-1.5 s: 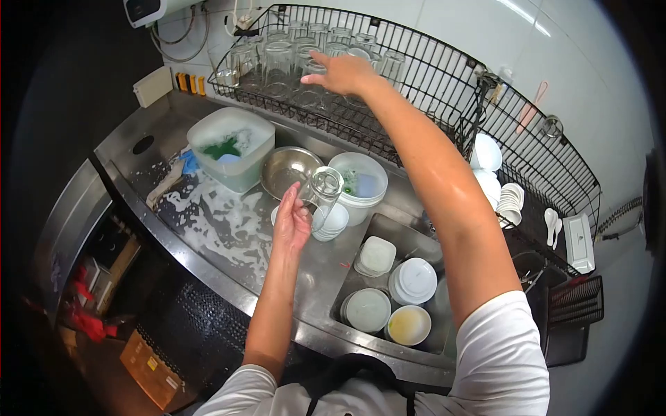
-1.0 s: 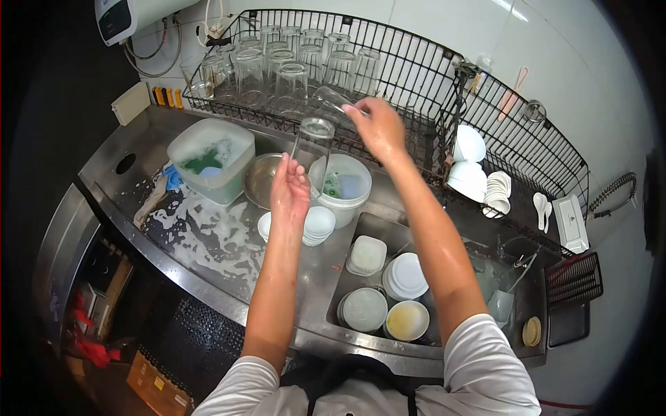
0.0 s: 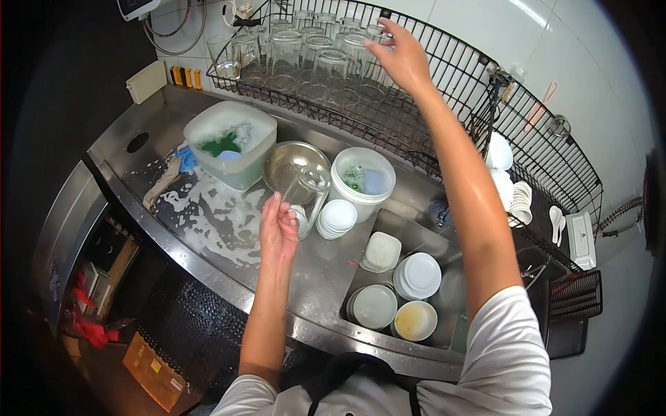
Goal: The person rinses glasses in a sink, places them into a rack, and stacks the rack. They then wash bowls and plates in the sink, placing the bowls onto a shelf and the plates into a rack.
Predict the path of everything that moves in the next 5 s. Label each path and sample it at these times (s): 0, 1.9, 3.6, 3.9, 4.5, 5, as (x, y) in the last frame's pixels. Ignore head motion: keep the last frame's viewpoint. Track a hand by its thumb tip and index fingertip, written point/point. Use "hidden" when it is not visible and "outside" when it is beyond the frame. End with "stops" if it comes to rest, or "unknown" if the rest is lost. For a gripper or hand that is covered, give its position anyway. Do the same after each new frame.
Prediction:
right hand: (363, 52)/(377, 28) (332, 330)/(329, 325) unknown

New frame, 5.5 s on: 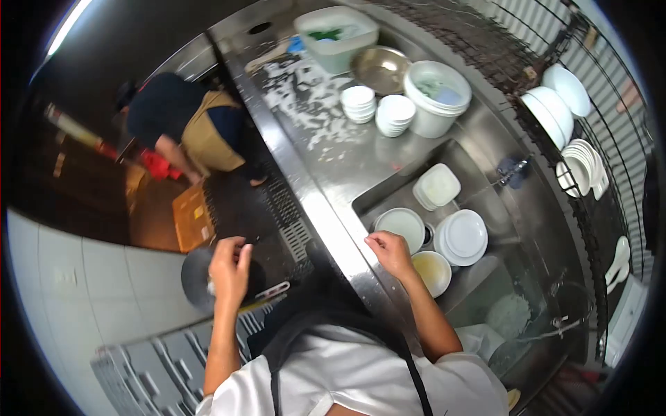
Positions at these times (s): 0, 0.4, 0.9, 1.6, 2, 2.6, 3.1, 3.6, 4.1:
blue-green scrub sponge: (445, 96) (436, 85) (443, 83) (395, 178) (383, 161) (365, 138) (428, 68) (430, 80) (365, 127)
small white bowl: (358, 98) (356, 96) (352, 84) (397, 179) (384, 173) (353, 155) (314, 120) stops
small white bowl: hidden hidden (359, 101) (359, 101) (359, 101) (359, 101) (359, 101) (357, 90) (363, 139)
left hand: (246, 247)/(241, 243) (340, 97)/(335, 100) (335, 81)/(337, 73) (388, 187)/(399, 176) (385, 173)/(389, 173) (347, 149)/(353, 138) (328, 96)/(325, 98) (344, 85)/(348, 76) (361, 149)/(370, 136)
right hand: (369, 239)/(371, 239) (434, 87)/(446, 85) (447, 80)/(452, 80) (398, 188)/(398, 183) (391, 190)/(392, 183) (366, 137)/(375, 140) (425, 74)/(437, 73) (439, 81)/(446, 87) (363, 146)/(377, 136)

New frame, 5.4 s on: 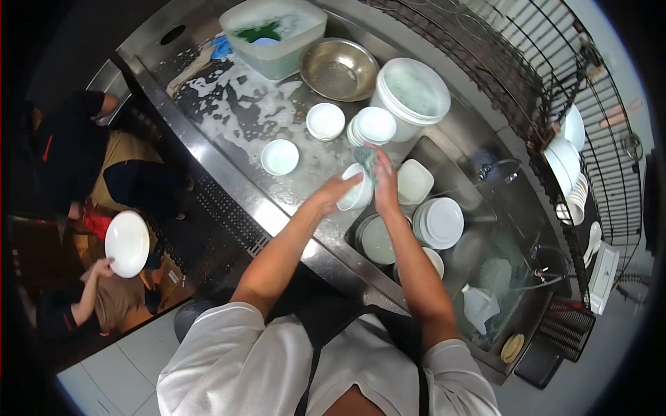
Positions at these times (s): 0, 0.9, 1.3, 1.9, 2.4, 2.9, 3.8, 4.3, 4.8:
blue-green scrub sponge: (365, 160) (399, 105) (411, 97) (417, 167) (353, 167) (348, 175) (345, 163) (361, 146) (415, 95)
small white bowl: (354, 187) (277, 150) (282, 157) (282, 157) (282, 157) (282, 157) (282, 157) hidden hidden
small white bowl: (325, 121) (325, 121) (325, 121) (319, 112) (350, 167) (355, 161) (342, 161) (303, 141) (280, 154)
left hand: (358, 178)/(361, 175) (269, 143)/(261, 141) (306, 121)/(297, 115) (305, 110)/(304, 99) (350, 173)/(355, 158) (347, 159)/(353, 156) (336, 153)/(336, 151) (289, 132)/(281, 128) (269, 144)/(259, 145)
right hand: (370, 166)/(365, 151) (405, 95)/(406, 99) (402, 103)/(406, 101) (420, 160)/(423, 150) (359, 176)/(356, 166) (345, 179)/(347, 175) (349, 178)/(344, 167) (367, 136)/(364, 136) (321, 67)/(324, 72)

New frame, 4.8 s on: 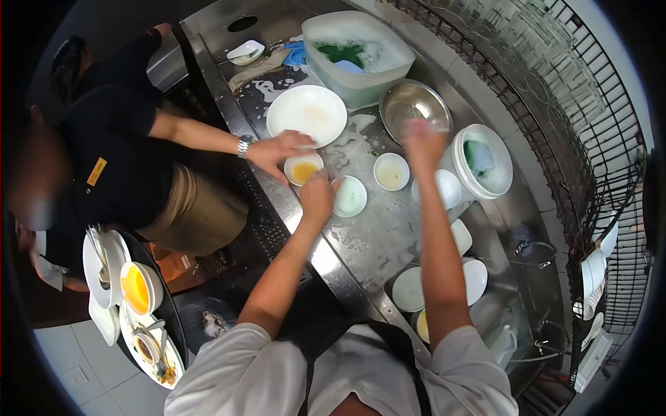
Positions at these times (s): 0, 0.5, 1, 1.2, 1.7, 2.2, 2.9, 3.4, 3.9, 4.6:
large white plate: (307, 115) (299, 107) (464, 225) (506, 303) (481, 282) (450, 274) (442, 275) (425, 271) (433, 279) hidden
left hand: (339, 183)/(328, 180) (336, 192)/(327, 183) (393, 235)/(393, 229) (434, 283)/(433, 271) (428, 271)/(418, 274) (434, 268)/(423, 274) (431, 277)/(420, 270) (427, 273)/(416, 266) (437, 260)/(426, 264) (383, 210)/(377, 208)
right hand: (413, 122)/(413, 126) (324, 119)/(323, 115) (496, 255)/(489, 238) (518, 329)/(521, 318) (490, 291)/(494, 282) (461, 280)/(462, 273) (453, 281)/(452, 282) (428, 286)/(428, 284) (434, 290)/(434, 288) (493, 173)/(501, 162)

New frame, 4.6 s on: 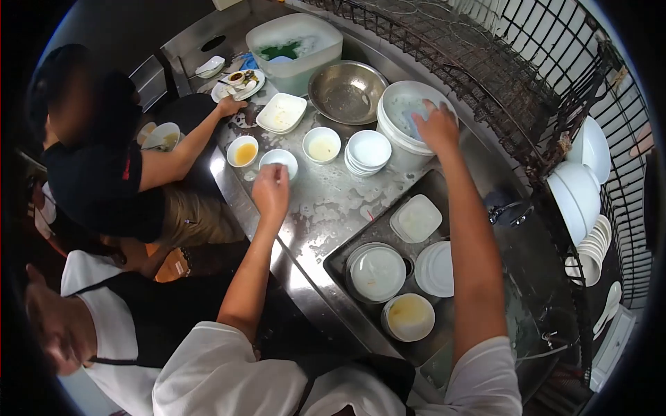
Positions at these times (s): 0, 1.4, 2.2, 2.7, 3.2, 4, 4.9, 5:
blue-green scrub sponge: (416, 121) (425, 303) (425, 299) (441, 278) (454, 285) (421, 310) (419, 333) (418, 332)
small white bowl: (322, 145) (425, 296) (423, 305) (431, 310) (448, 321) (389, 270) (278, 164) (278, 164)
left hand: (286, 168)/(282, 167) (416, 305)/(427, 284) (434, 292)/(432, 295) (443, 310)/(441, 302) (443, 318)/(458, 308) (375, 281)/(369, 274) (324, 155)/(326, 164) (322, 151)/(325, 157)
right hand: (417, 119)/(429, 107) (433, 325)/(439, 313) (435, 318)/(439, 312) (462, 299)/(455, 290) (457, 311)/(467, 298) (429, 328)/(431, 315) (420, 341)/(427, 328) (421, 341)/(426, 328)

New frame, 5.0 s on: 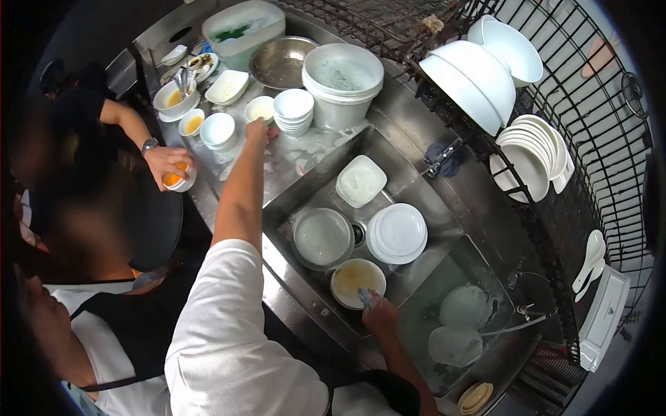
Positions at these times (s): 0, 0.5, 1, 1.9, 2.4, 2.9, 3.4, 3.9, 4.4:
blue-green scrub sponge: (367, 298) (367, 299) (375, 270) (371, 269) (368, 268) (379, 254) (400, 239) (386, 316) (353, 352)
small white bowl: (260, 110) (258, 129) (316, 221) (340, 275) (349, 281) (368, 280) (378, 262) (353, 315) (334, 326)
left hand: (260, 116)/(264, 122) (258, 129)/(253, 132) (303, 220)/(301, 196) (334, 278)/(340, 255) (335, 276)/(347, 254) (360, 264)/(368, 250) (360, 254)/(366, 236) (348, 314)/(354, 301) (331, 327)/(336, 319)
right hand: (367, 305)/(372, 291) (367, 307)/(371, 291) (377, 278)/(380, 264) (351, 293)/(354, 286) (366, 278)/(375, 263) (383, 265)/(389, 257) (388, 254)/(391, 245) (404, 318)/(385, 301) (360, 343)/(345, 342)

